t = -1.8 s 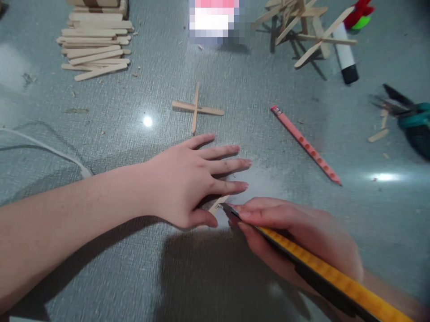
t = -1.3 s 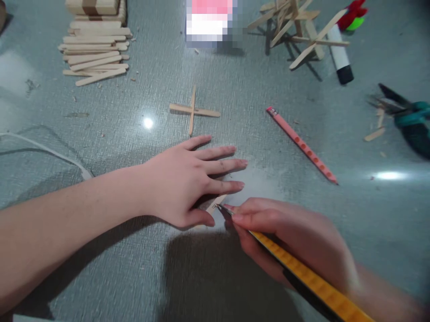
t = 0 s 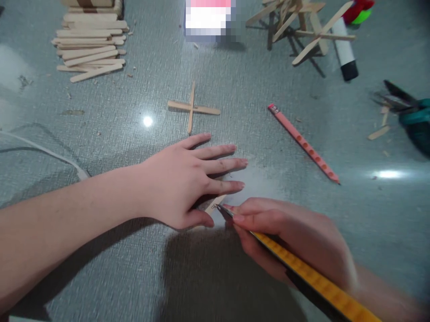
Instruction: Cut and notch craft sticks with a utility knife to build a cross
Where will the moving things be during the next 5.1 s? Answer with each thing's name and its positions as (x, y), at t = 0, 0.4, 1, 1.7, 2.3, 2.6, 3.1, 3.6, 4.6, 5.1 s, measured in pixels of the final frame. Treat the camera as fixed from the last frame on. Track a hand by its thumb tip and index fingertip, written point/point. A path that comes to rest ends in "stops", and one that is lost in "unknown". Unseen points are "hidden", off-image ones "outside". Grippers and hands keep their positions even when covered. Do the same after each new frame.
yellow and black utility knife: (299, 270) (296, 269) (304, 266) (296, 273) (307, 267) (301, 266) (328, 261) (365, 246) (406, 240) (396, 242)
notched wooden craft stick: (213, 205) (213, 205) (213, 205) (214, 205) (214, 205) (214, 205) (213, 207) (228, 199) (220, 204) (216, 211)
left hand: (214, 225)/(242, 190) (214, 224)/(242, 191) (214, 224)/(243, 190) (214, 223)/(242, 191) (212, 224)/(243, 191) (211, 223)/(242, 192) (220, 228)/(240, 186) (223, 192)/(224, 190) (219, 223)/(234, 207) (220, 207)/(230, 207)
right hand: (240, 224)/(241, 237) (240, 222)/(234, 231) (244, 222)/(239, 228) (234, 227)/(241, 241) (240, 222)/(237, 227) (240, 221)/(236, 226) (250, 220)/(250, 221) (275, 198)/(279, 197) (297, 192)/(295, 189) (290, 200)/(289, 198)

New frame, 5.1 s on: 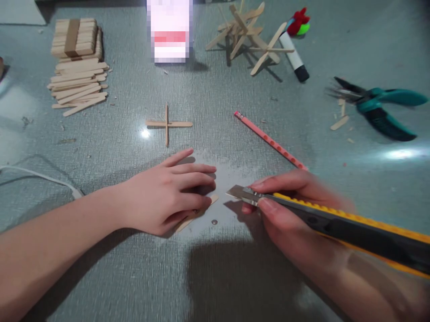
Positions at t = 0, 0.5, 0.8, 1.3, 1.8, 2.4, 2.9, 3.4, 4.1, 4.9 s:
yellow and black utility knife: (329, 224) (294, 257) (281, 255) (271, 254) (253, 264) (257, 255) (249, 262) (258, 258) (248, 260) (248, 259)
left hand: (198, 210)/(210, 209) (200, 231)/(218, 199) (198, 224)/(221, 200) stops
right hand: (254, 197)/(252, 196) (225, 221)/(216, 227) (223, 218)/(216, 226) (221, 221)/(212, 227) (217, 228)/(210, 236) (222, 225)/(214, 232) (216, 230)/(213, 241) (224, 228)/(216, 235) (222, 232)/(213, 240) (214, 230)/(205, 234)

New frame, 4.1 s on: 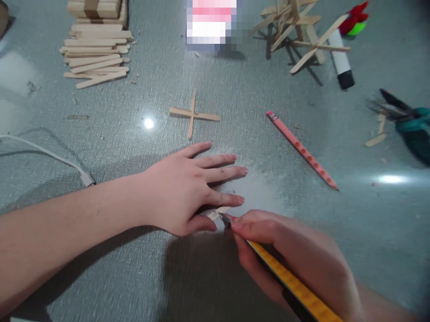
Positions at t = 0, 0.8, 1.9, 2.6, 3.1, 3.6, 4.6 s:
yellow and black utility knife: (282, 276) (280, 273) (278, 275) (287, 271) (295, 271) (379, 246) (371, 254)
notched wooden craft stick: (214, 214) (215, 214) (215, 213) (215, 214) (215, 214) (226, 206) (229, 211)
left hand: (216, 226)/(242, 204) (217, 226)/(243, 203) (215, 225)/(242, 203) (214, 225)/(242, 203) (217, 227)/(244, 202) (229, 216)/(211, 207) (229, 206)/(224, 204)
right hand: (246, 238)/(239, 246) (235, 234)/(228, 239) (241, 240)/(236, 247) (243, 233)/(240, 237) (242, 235)/(244, 242) (293, 204)/(293, 199) (262, 209)/(270, 208)

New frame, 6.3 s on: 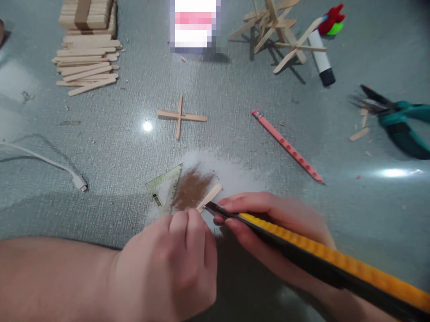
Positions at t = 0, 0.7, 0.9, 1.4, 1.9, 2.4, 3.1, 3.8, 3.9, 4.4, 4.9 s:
yellow and black utility knife: (316, 257) (303, 267) (302, 268) (331, 255) (328, 256) (318, 255) (311, 263) (303, 271) (308, 267) (317, 239) (316, 250)
notched wooden craft stick: (204, 203) (207, 206) (208, 207) (213, 215) (213, 216) (211, 217) (214, 221) (217, 222) stops
left hand: (199, 242)/(203, 231) (205, 247)/(209, 229) (205, 247)/(209, 229) (205, 221)/(198, 229) (204, 218)/(185, 226) (202, 217)/(190, 225) (209, 224)/(194, 228) (209, 226)/(193, 234) (210, 224)/(193, 232) (211, 215)/(198, 216) (213, 216)/(202, 220)
right hand: (231, 218)/(226, 215) (233, 223)/(223, 223) (233, 223)/(221, 223) (244, 223)/(240, 225) (240, 223)/(236, 230) (241, 225)/(237, 231) unknown

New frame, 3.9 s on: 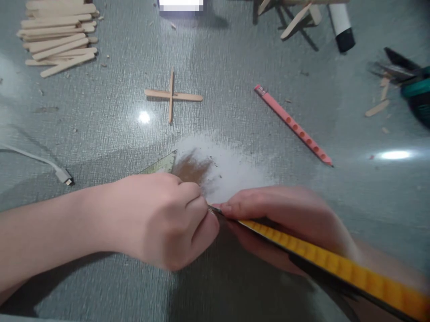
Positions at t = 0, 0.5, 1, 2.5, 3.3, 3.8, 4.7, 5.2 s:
yellow and black utility knife: (316, 259) (328, 229) (325, 241) (355, 227) (315, 188) (311, 191) (354, 280) (400, 233)
notched wooden craft stick: (215, 213) (217, 215) (216, 213) (219, 225) (239, 223) (245, 223) (209, 213) (211, 185)
left hand: (206, 216)/(189, 223) (207, 206)/(194, 207) (209, 206)/(199, 211) (213, 219)/(205, 233) (204, 202)/(218, 214) (211, 203)/(225, 215) (206, 201)/(188, 215) (205, 192)/(202, 197)
right hand: (231, 223)/(228, 234) (233, 214)/(233, 214) (237, 216)/(235, 220) (235, 221)/(241, 219) (264, 193)/(256, 185) (267, 191)/(257, 189) (232, 223)/(224, 230) (281, 184)/(285, 181)

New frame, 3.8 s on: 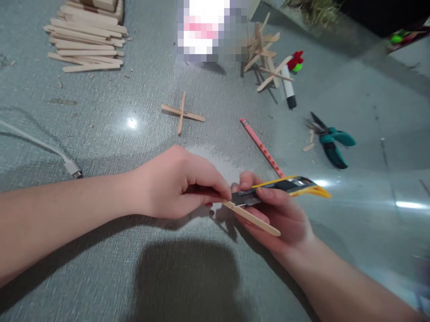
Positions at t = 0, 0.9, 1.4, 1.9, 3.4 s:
yellow and black utility knife: (282, 190) (306, 245) (326, 215) (333, 213) (315, 256)
notched wooden craft stick: (242, 212) (210, 209) (212, 186) (210, 183) (206, 201)
left hand: (216, 197)/(226, 207) (211, 197)/(190, 212) (208, 191)/(203, 196) (208, 187)/(223, 186) (204, 185)/(203, 193)
right hand: (257, 189)/(247, 190) (228, 216)/(224, 220) (263, 187)/(265, 185) (265, 185)/(261, 182) (233, 211)/(231, 212)

